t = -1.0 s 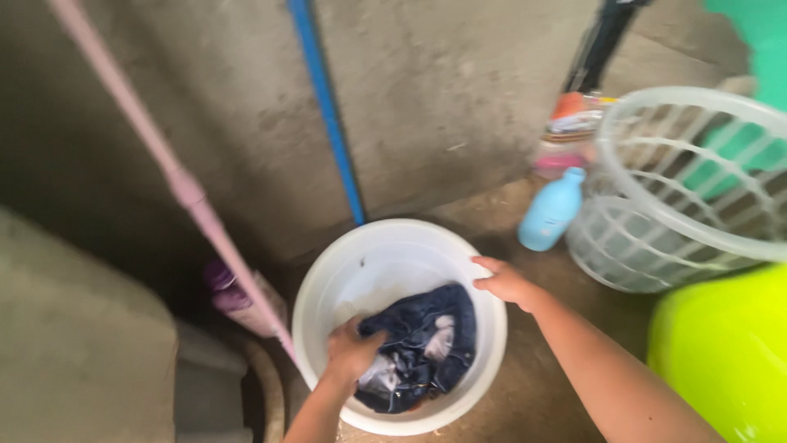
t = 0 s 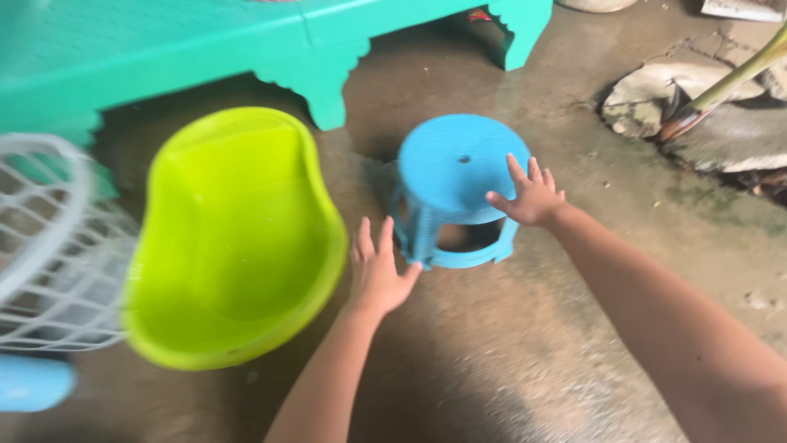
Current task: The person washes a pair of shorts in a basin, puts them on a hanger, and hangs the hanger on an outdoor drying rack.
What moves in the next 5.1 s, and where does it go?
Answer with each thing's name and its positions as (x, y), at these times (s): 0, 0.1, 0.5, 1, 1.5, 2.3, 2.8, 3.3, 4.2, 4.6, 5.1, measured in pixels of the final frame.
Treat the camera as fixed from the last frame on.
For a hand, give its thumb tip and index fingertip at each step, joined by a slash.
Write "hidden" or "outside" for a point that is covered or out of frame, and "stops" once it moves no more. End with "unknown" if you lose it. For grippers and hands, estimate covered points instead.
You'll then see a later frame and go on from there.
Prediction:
blue plastic stool: (461, 185) (461, 185) (466, 178) (460, 184) (434, 297) outside outside outside stops
left hand: (422, 267)/(388, 220) (445, 235)/(402, 196) (438, 191)/(399, 183) (433, 198)/(396, 195) (422, 349)/(356, 336) outside outside outside unknown
right hand: (491, 208)/(511, 164) (502, 194)/(533, 153) (507, 147)/(533, 133) (504, 160)/(526, 145) (475, 257)/(479, 217) outside/(301, 405) outside/(279, 435) outside outside outside outside

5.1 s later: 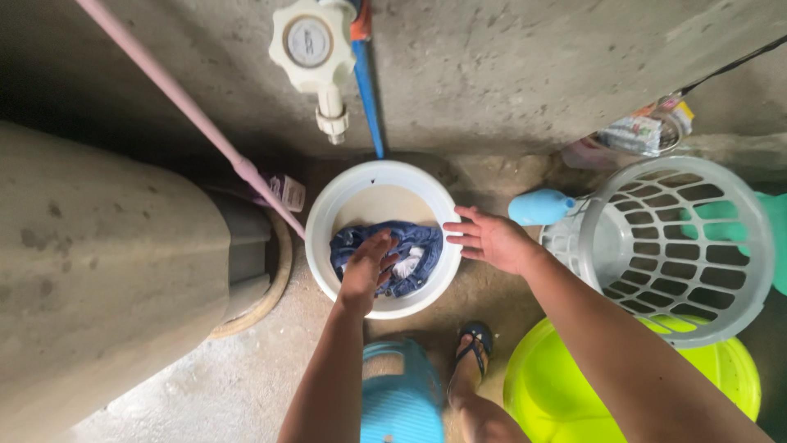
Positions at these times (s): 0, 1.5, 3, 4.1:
orange scrub brush: hidden (588, 221) (647, 97) (665, 85)
left hand: (380, 240)/(384, 233) (301, 237)/(342, 214) (598, 115)/(621, 103) (596, 122)/(615, 99)
right hand: (474, 208)/(454, 212) (426, 230)/(420, 220) (633, 98)/(631, 90) (669, 77)/(655, 58)

